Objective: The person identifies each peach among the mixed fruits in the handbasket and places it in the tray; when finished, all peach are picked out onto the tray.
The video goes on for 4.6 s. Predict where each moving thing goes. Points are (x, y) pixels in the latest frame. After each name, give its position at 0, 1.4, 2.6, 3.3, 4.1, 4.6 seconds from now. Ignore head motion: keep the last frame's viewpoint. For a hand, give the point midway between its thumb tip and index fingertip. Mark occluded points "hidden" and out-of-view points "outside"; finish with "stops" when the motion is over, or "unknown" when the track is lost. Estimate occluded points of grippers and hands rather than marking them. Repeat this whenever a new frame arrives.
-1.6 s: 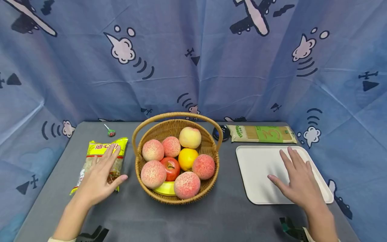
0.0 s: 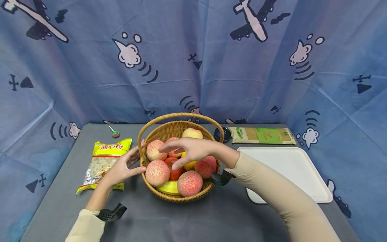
pink peach: (158, 173) (158, 172) (241, 150) (254, 155) (251, 154) (250, 154)
right hand: (173, 159) (164, 169) (249, 149) (261, 152) (257, 151) (261, 150)

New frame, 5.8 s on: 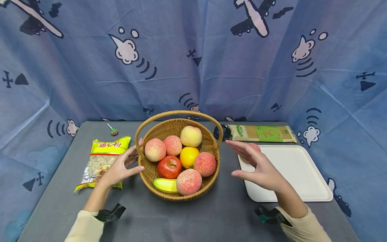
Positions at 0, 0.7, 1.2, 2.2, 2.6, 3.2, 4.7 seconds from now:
pink and cream peach: (155, 150) (155, 150) (155, 150) (154, 151) (154, 150) (158, 144) (256, 156)
right hand: (237, 156) (185, 144) (166, 137) (160, 146) (160, 148) (164, 142) (265, 156)

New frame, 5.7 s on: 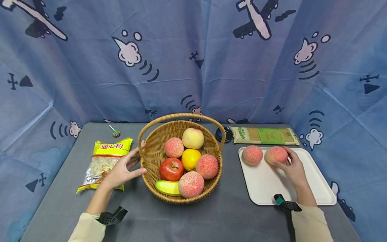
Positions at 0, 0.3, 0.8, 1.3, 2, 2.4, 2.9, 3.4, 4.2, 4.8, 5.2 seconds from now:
pink peach: (191, 185) (191, 185) (191, 185) (191, 185) (191, 185) (191, 185) (191, 185) (191, 185) (186, 175) (220, 159) (267, 150)
right hand: (285, 152) (285, 153) (288, 149) (265, 155) (218, 169) (202, 176) (197, 180) (196, 185) (194, 173) (231, 159) (278, 152)

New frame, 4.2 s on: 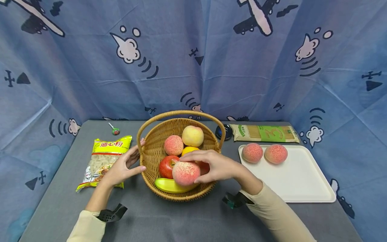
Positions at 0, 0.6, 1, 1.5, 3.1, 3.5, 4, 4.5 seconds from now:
pink peach: (186, 173) (220, 157) (268, 148) (299, 145) (301, 153) stops
right hand: (194, 171) (231, 157) (279, 150) (309, 146) (313, 150) (317, 152) (315, 145) (278, 148)

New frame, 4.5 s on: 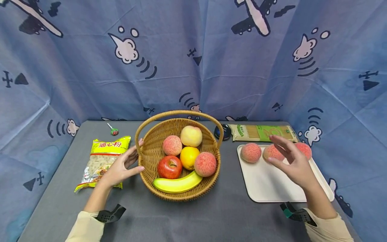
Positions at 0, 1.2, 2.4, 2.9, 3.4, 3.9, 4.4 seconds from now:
reddish pink peach: (205, 164) (205, 164) (205, 165) (210, 162) (241, 162) (262, 178) (261, 181)
right hand: (276, 148) (210, 159) (208, 164) (216, 160) (247, 161) (267, 175) (267, 176)

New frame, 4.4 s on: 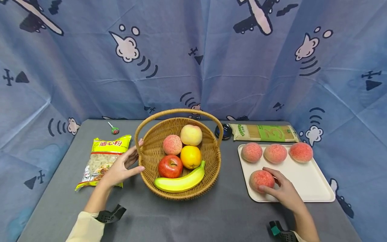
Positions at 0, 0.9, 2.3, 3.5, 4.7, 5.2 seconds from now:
right hand: (267, 176) (263, 168) (188, 129) (193, 131) (190, 135) (188, 133)

